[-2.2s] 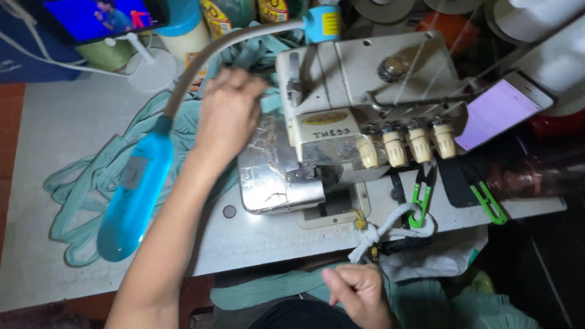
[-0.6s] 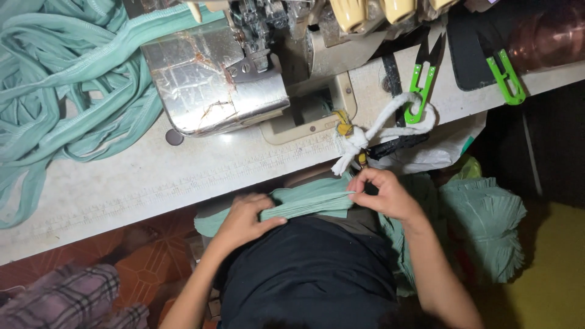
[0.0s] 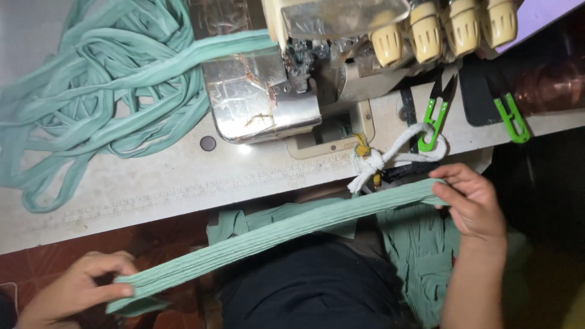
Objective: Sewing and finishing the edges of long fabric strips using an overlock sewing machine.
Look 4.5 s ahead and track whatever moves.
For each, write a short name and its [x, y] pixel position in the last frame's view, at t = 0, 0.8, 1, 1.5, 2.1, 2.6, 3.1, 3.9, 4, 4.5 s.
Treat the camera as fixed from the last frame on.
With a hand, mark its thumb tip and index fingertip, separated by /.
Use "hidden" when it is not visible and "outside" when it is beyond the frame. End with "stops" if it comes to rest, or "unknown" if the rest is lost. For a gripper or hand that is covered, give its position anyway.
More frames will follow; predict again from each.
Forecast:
mint green ribbed fabric strip: [283, 230] [381, 166] [383, 178] [303, 245] [312, 168] [324, 166] [324, 161] [303, 174] [308, 187] [311, 180]
left hand: [133, 291]/[134, 288] [193, 119]/[205, 107] [282, 181]/[273, 181] [311, 206]/[317, 204] [251, 99]/[246, 106] [230, 141]/[237, 135] [233, 116]/[243, 111] [246, 162]/[254, 122] [257, 163]/[283, 121] [270, 141]/[296, 98]
right hand: [436, 186]/[434, 174] [529, 207]/[533, 199] [386, 266]/[379, 238] [298, 223]/[297, 189] [352, 206]/[347, 175] [377, 194]/[384, 182] [390, 193]/[394, 197] [343, 217]/[343, 205] [328, 227]/[334, 222] [314, 230]/[312, 232]

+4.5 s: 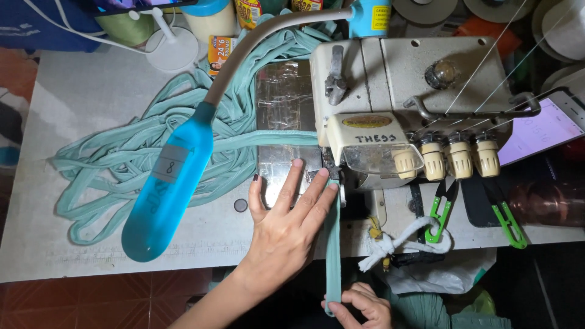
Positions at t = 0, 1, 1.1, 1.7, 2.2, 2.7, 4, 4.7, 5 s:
mint green ribbed fabric strip: [334, 251] [333, 225] [333, 223] [326, 226] [325, 254] [330, 258] [335, 287] [339, 247] [339, 239]
left hand: [307, 213]/[333, 184] [333, 242]/[331, 193] [331, 239]/[330, 194] [304, 274]/[312, 256] outside outside [300, 250]/[320, 235] [312, 212]/[339, 196] [310, 211]/[335, 195]
right hand: [326, 301]/[325, 303] [331, 246]/[325, 249] [331, 236]/[327, 237] [320, 273]/[313, 268] outside/[319, 318] outside outside [335, 326]/outside [335, 298]/[337, 310]

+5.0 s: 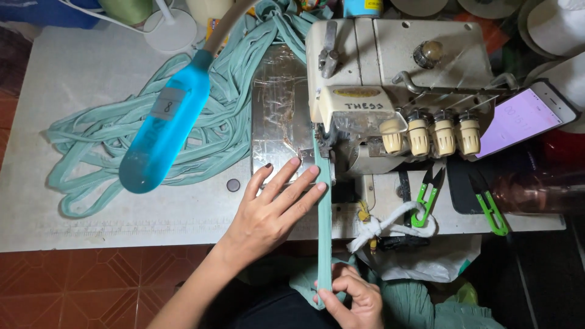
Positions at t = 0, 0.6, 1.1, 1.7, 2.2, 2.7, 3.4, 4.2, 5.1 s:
mint green ribbed fabric strip: [324, 228] [321, 203] [319, 186] [329, 222] [321, 245] [319, 246] [317, 260] [329, 256] [323, 199]
left hand: [297, 200]/[322, 185] [309, 212]/[320, 187] [301, 217]/[312, 198] [311, 309]/[312, 295] [310, 325]/outside outside outside [296, 198]/[319, 185] [302, 196]/[324, 178]
right hand: [319, 287]/[320, 298] [320, 226]/[319, 233] [323, 210]/[323, 208] [319, 300]/[317, 288] outside/[324, 296] outside outside outside [320, 244]/[314, 247]

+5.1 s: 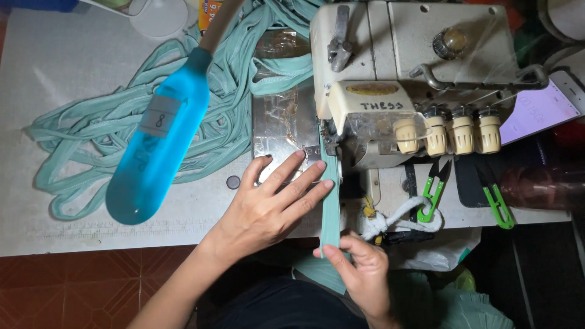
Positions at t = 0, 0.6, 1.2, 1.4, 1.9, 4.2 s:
mint green ribbed fabric strip: [330, 206] [335, 171] [292, 84] [292, 84] [295, 62] hidden
left hand: [307, 201]/[330, 182] [306, 199]/[329, 180] [324, 199]/[340, 175] [302, 165]/[306, 157] [311, 121]/[303, 114] unknown
right hand: [325, 248]/[318, 250] [330, 192]/[326, 214] [372, 207]/[361, 243] [376, 220]/[362, 251] [348, 142]/[346, 142] outside/[421, 328]

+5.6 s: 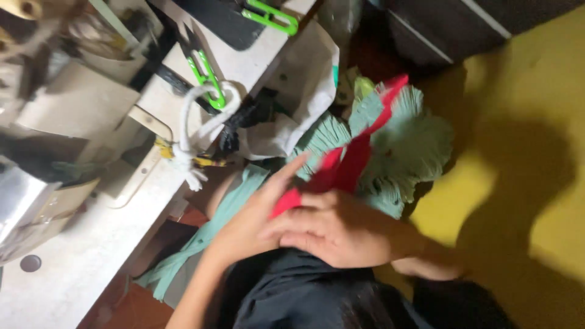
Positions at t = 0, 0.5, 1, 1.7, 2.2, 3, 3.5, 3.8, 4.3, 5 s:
mint green ribbed fabric strip: [215, 224] [215, 224] [215, 224] [238, 200] [241, 191] [270, 145] [234, 189] [281, 169] [264, 170] [184, 176]
red fabric strip: [343, 164] hidden hidden outside stops
right hand: [295, 239]/[276, 227] [271, 196]/[256, 178] [289, 184]/[281, 169] [237, 188]/[233, 191] [241, 194]/[231, 181] [272, 171]/[256, 142] [375, 183]/[369, 169] [319, 167]/[312, 135] [263, 195]/[261, 184] [260, 180]/[244, 173]

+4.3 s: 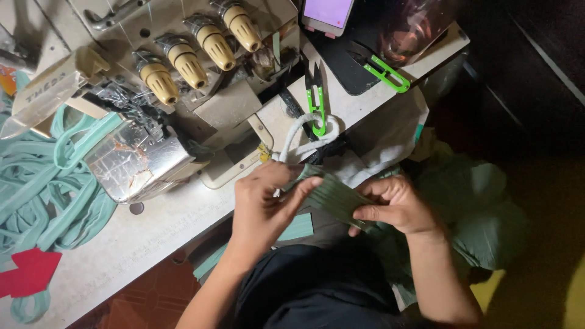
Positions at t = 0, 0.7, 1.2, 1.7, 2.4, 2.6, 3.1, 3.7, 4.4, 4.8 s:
mint green ribbed fabric strip: [336, 196] [256, 183] [261, 182] [261, 181] [256, 189] [247, 206] [221, 228] [210, 221] [204, 204] [225, 193]
left hand: [323, 183]/[305, 192] [157, 151]/[135, 154] [166, 190]/[145, 180] [139, 175]/[139, 171] [114, 169]/[129, 178] [149, 177]/[148, 164] [167, 195]/[169, 154] [154, 188]/[138, 155] [162, 195]/[157, 160] [194, 249]/[185, 224]
right hand: [345, 219]/[347, 209] [339, 205]/[328, 194] [346, 198]/[349, 189] [356, 194]/[364, 190] [349, 209]/[354, 205] [321, 239]/[315, 215] [264, 278]/[278, 273] [265, 283]/[271, 286] [252, 253]/[256, 253] [258, 255]/[254, 240]

